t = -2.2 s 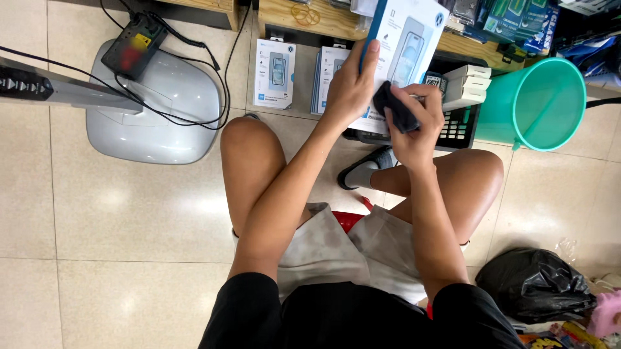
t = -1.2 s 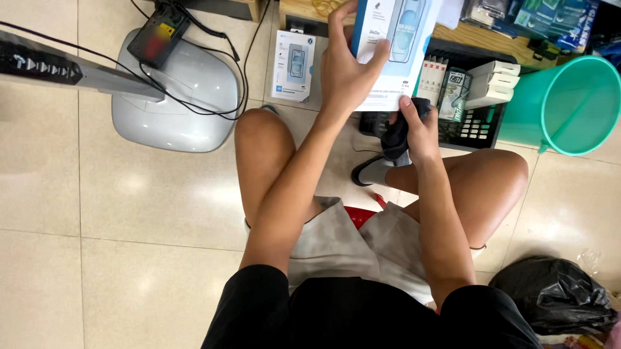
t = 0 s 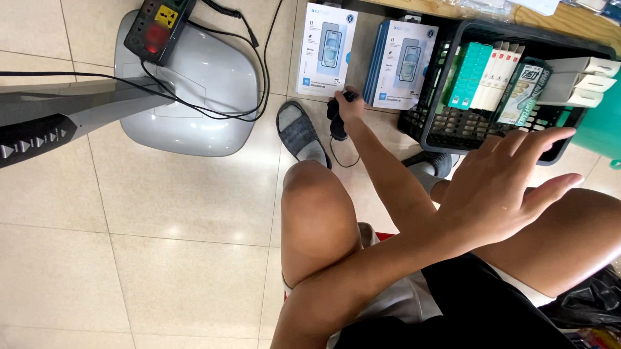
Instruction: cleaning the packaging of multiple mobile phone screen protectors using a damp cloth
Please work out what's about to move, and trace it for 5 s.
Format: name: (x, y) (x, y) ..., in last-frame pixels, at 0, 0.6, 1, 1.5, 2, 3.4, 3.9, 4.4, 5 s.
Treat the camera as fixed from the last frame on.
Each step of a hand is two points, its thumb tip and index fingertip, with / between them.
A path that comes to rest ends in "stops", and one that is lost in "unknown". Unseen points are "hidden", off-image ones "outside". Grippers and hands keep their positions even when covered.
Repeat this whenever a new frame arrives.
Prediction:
dark cleaning cloth: (337, 118) (374, 126) (383, 123) (472, 182) (464, 249) (564, 138) (599, 228) (489, 252) outside
white and blue screen protector box: (406, 66) (406, 66) (415, 62) (502, 75) (471, 151) (464, 161) (481, 175) (487, 171) (490, 233)
left hand: (571, 183)/(564, 132) (567, 191)/(565, 155) (561, 193)/(564, 163) (470, 122)/(424, 65) (414, 182)/(553, 116) (470, 182)/(496, 101) (491, 196)/(492, 105) (474, 154)/(493, 127) (523, 209)/(520, 191)
right hand: (337, 91)/(345, 89) (395, 100)/(381, 110) (402, 91)/(391, 98) (509, 140)/(487, 148) (481, 218)/(454, 208) (607, 148)/(586, 123) (578, 237)/(599, 206) (465, 284)/(487, 216) outside

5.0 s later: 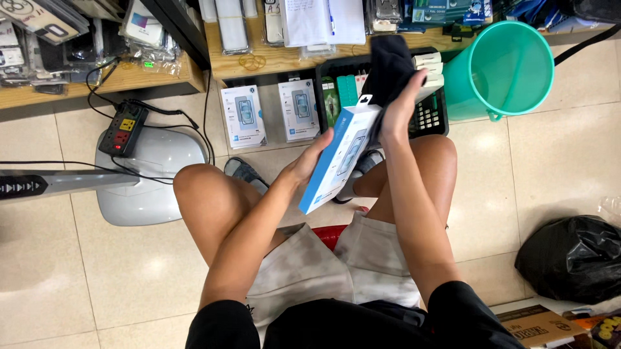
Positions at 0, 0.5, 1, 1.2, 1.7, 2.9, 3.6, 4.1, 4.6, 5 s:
dark cleaning cloth: (390, 73) (347, 125) (349, 106) (359, 99) (393, 76) (331, 117) (397, 95) (360, 108) (386, 82) (394, 86)
white and blue screen protector box: (342, 157) (288, 93) (297, 89) (312, 98) (339, 141) (326, 115) (329, 133) (304, 79) (330, 121) (336, 145)
left hand: (328, 121)/(353, 124) (233, 68)/(264, 57) (299, 76)/(264, 62) (318, 92)/(284, 66) (345, 143)/(329, 97) (310, 86)/(336, 103) (299, 133)/(342, 107) (260, 73)/(270, 53) (328, 113)/(321, 94) (330, 129)/(335, 104)
right hand: (416, 61)/(395, 54) (341, 104)/(338, 105) (332, 105)/(336, 83) (337, 85)/(349, 85) (422, 62)/(383, 54) (329, 142)/(335, 86) (447, 81)/(399, 63) (335, 111)/(339, 96) (365, 82)/(366, 83) (433, 68)/(388, 60)

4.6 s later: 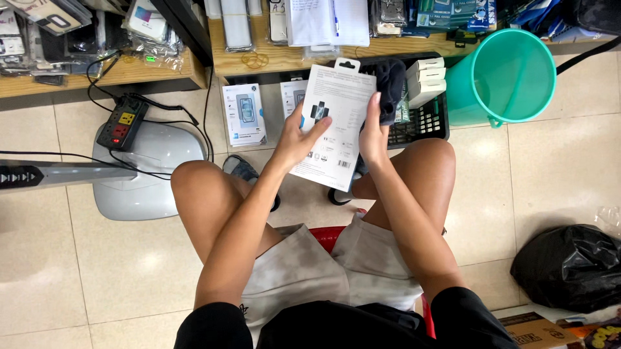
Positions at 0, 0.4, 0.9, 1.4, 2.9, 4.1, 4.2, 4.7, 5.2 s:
dark cleaning cloth: (390, 89) (398, 94) (370, 95) (388, 104) (314, 152) (286, 170) (281, 176) (259, 160) (285, 154)
white and blue screen protector box: (333, 126) (342, 150) (325, 144) (317, 127) (255, 71) (255, 126) (247, 127) (233, 110) (233, 121)
white and blue screen protector box: (293, 100) (293, 100) (293, 100) (293, 100) (293, 100) (293, 100) (293, 100) (293, 100) (220, 75)
left hand: (332, 118)/(324, 99) (333, 134)/(339, 110) (315, 108)/(324, 117) (298, 93)/(301, 120) (233, 76)/(240, 97) (316, 101)/(318, 93) (335, 111)/(329, 99) (319, 94)/(314, 86) (330, 103)/(325, 93)
right hand: (370, 89)/(370, 90) (438, 78)/(392, 68) (356, 97)/(358, 84) (376, 109)/(375, 105) (320, 141)/(311, 145) (279, 148)/(290, 157) (268, 150)/(281, 159) (255, 138)/(267, 150) (296, 131)/(285, 140)

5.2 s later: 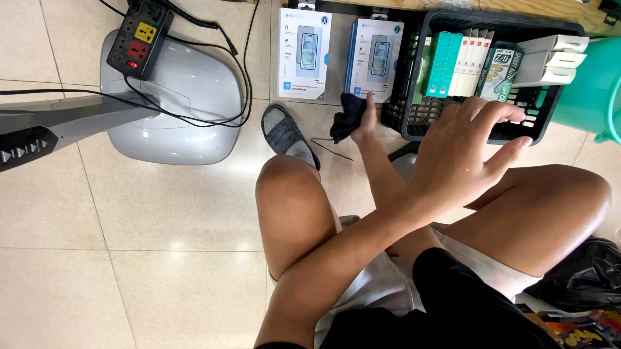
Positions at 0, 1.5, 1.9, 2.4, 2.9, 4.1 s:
dark cleaning cloth: (346, 116) (446, 187) (576, 164) (536, 110) (461, 187) (533, 116)
white and blue screen protector box: (376, 60) (411, 77) (400, 95) (439, 110) (431, 100) (469, 137)
left hand: (521, 140)/(515, 119) (384, 97)/(444, 11) (394, 113)/(424, 16) (437, 116)/(426, 33) (413, 72)/(473, 38) (440, 122)/(555, 88)
right hand: (369, 91)/(348, 98) (469, 137)/(440, 138) outside outside/(568, 80) (450, 231)/(440, 182) (595, 131)/(556, 88)

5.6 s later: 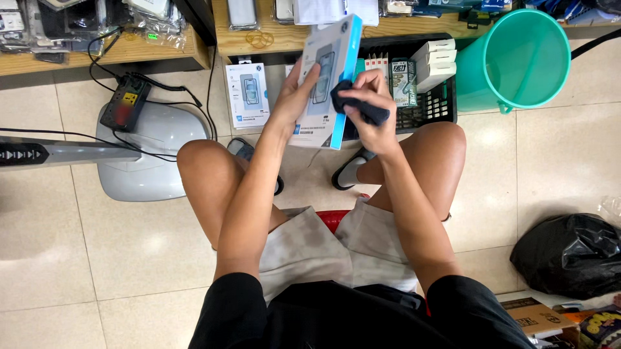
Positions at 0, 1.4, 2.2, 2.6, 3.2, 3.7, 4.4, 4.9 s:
dark cleaning cloth: (357, 103) (332, 99) (320, 120) (331, 102) (421, 55) (370, 99) (377, 85) (418, 69)
white and blue screen protector box: (324, 82) (295, 58) (322, 76) (341, 99) (356, 128) (311, 61) (336, 98) (355, 136)
left hand: (316, 68)/(316, 54) (272, 52)/(303, 44) (282, 49)/(335, 55) (314, 79)/(349, 77) (335, 124)/(362, 119) (265, 56)/(300, 43) (331, 77)/(325, 83) (345, 115)/(354, 109)
right hand: (346, 104)/(340, 95) (313, 120)/(328, 85) (304, 159)/(293, 110) (326, 112)/(328, 67) (446, 40)/(428, 59) (405, 76)/(358, 56) (372, 80)/(365, 78) (461, 50)/(416, 33)

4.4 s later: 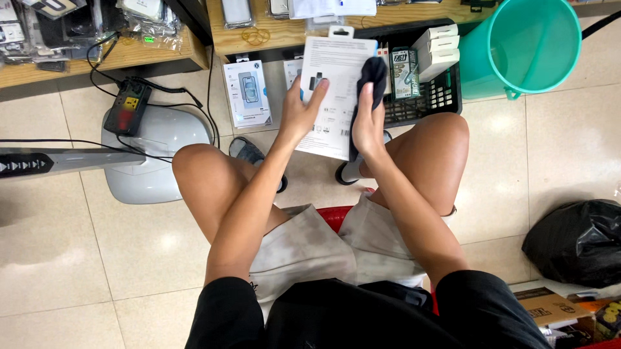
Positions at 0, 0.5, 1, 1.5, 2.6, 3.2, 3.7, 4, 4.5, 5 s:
dark cleaning cloth: (373, 82) (415, 63) (353, 69) (358, 70) (363, 76) (369, 91) (364, 91) (365, 81) (305, 123) (359, 92)
white and blue screen protector box: (332, 97) (352, 136) (322, 128) (318, 124) (306, 117) (296, 101) (297, 69) (291, 56) (255, 54) (261, 48)
left hand: (325, 76)/(320, 82) (341, 115)/(350, 108) (316, 87)/(308, 109) (310, 80)/(307, 99) (304, 74)/(299, 87) (281, 62)/(281, 77) (259, 51)/(290, 62) (268, 55)/(271, 64) (232, 69)/(236, 85) (220, 67)/(235, 46)
right hand: (366, 78)/(361, 75) (459, 42)/(411, 26) (378, 70)/(360, 80) (379, 65)/(354, 71) (346, 93)/(346, 83) (353, 88)/(364, 83) (384, 76)/(387, 79) (382, 86)/(379, 83) (306, 122)/(309, 97) (391, 85)/(387, 83)

